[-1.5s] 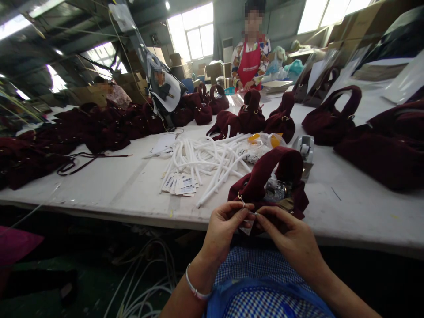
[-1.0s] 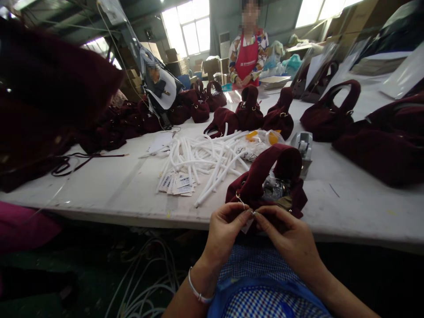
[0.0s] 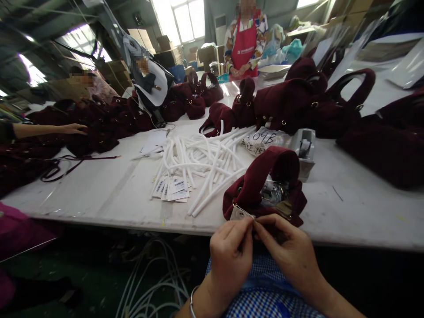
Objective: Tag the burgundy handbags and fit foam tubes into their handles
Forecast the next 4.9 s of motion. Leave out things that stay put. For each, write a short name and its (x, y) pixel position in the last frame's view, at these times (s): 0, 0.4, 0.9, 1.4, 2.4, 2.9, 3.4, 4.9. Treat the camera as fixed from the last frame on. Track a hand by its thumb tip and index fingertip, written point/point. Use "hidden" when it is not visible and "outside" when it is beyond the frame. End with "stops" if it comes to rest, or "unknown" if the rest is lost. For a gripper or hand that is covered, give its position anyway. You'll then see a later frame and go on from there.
burgundy handbag: (266, 187) (266, 190) (266, 193) (270, 207) (267, 207) (268, 206) (281, 201) (283, 207)
white paper hang tag: (241, 215) (244, 232) (266, 244) (275, 196) hidden hidden hidden hidden
left hand: (250, 230)/(257, 217) (240, 224)/(236, 208) (255, 234)/(242, 212) (262, 199)/(254, 175) (254, 205)/(264, 180) (245, 185)/(252, 182) (261, 202)/(258, 186) (255, 202)/(260, 189)
right hand: (255, 225)/(253, 222) (257, 227)/(256, 225) (267, 243)/(265, 225) (286, 194)/(273, 190) (273, 213)/(255, 214) (267, 205)/(250, 197) unknown

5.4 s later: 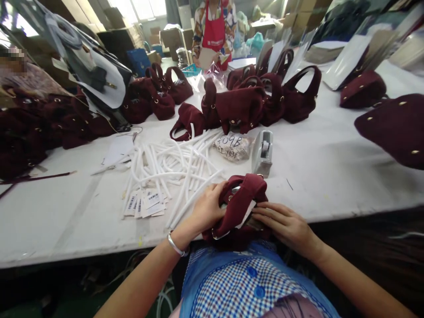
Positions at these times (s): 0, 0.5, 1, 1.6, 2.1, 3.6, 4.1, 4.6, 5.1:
burgundy handbag: (238, 212) (256, 208) (269, 204) (266, 205) (259, 203) (232, 196) (237, 198) stops
left hand: (233, 208)/(231, 182) (233, 208)/(235, 195) (238, 205)/(230, 196) (240, 204)/(233, 196) (236, 205)/(231, 195) (221, 208)/(224, 196) (224, 210)/(229, 198) (224, 198)/(225, 193) (227, 202)/(227, 198)
right hand: (267, 224)/(254, 216) (245, 208)/(244, 206) (246, 209)/(244, 203) (251, 226)/(244, 207) (247, 218)/(245, 208) unknown

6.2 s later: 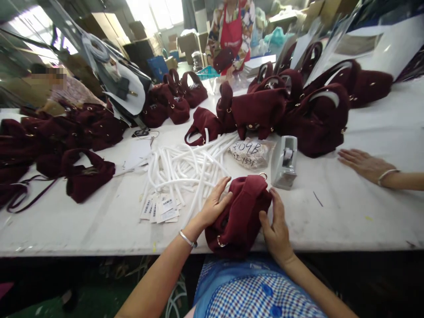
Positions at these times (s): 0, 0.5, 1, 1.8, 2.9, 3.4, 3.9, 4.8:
burgundy handbag: (238, 217) (249, 218) (254, 222) (254, 222) (244, 215) (247, 216) (248, 216) (255, 218)
white foam tube: hidden hidden (192, 172) (287, 249) (251, 183) (291, 223) (281, 225) (277, 182)
left hand: (233, 195)/(234, 183) (234, 180)/(237, 177) (195, 186)/(195, 183) (312, 234)/(301, 230) (261, 174)/(264, 165) (264, 178)/(265, 170) (275, 186)/(266, 192) (251, 207)/(254, 199)
right hand: (259, 210)/(268, 192) (272, 196)/(279, 180) (294, 224)/(290, 203) (288, 238)/(289, 235) (272, 180)/(265, 170) unknown

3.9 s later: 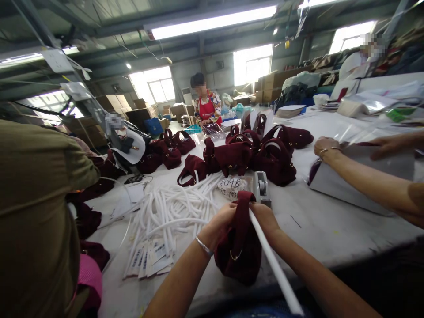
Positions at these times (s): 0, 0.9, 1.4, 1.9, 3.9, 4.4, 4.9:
burgundy handbag: (239, 244) (241, 242) (241, 241) (243, 237) (313, 154) (311, 163) (311, 164)
white foam tube: (265, 246) (251, 205) (240, 199) hidden hidden hidden hidden
left hand: (251, 208)/(247, 216) (236, 228)/(239, 223) (235, 240)/(231, 230) (244, 219)/(230, 201) unknown
right hand: (249, 208)/(244, 209) (249, 214)/(244, 214) (237, 214)/(232, 216) unknown

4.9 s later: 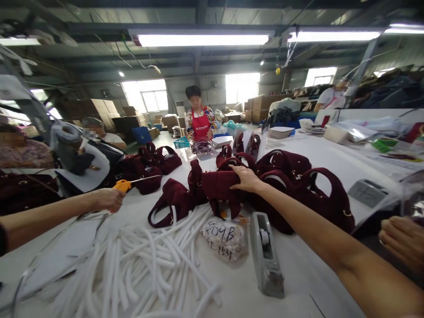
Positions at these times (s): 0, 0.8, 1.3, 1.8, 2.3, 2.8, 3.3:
burgundy handbag: (221, 190) (232, 173) outside outside outside outside outside
right hand: (231, 188)/(230, 166) (250, 151)/(250, 157) unknown

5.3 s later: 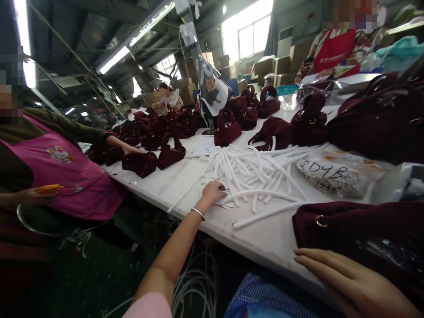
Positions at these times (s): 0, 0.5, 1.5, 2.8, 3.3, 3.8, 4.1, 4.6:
burgundy handbag: (364, 243) (364, 243) (364, 243) (364, 239) (364, 240) (374, 240) (373, 241) (377, 243)
white paper hang tag: hidden (222, 189) (273, 221) (345, 281) (370, 289) (361, 291) (362, 294) (333, 283)
left hand: (226, 194)/(224, 189) (225, 194)/(221, 183) (272, 224)/(271, 203) (343, 251)/(341, 229) (316, 229)/(315, 218) (324, 227)/(322, 221) (322, 231)/(322, 230) (331, 260)/(334, 262)

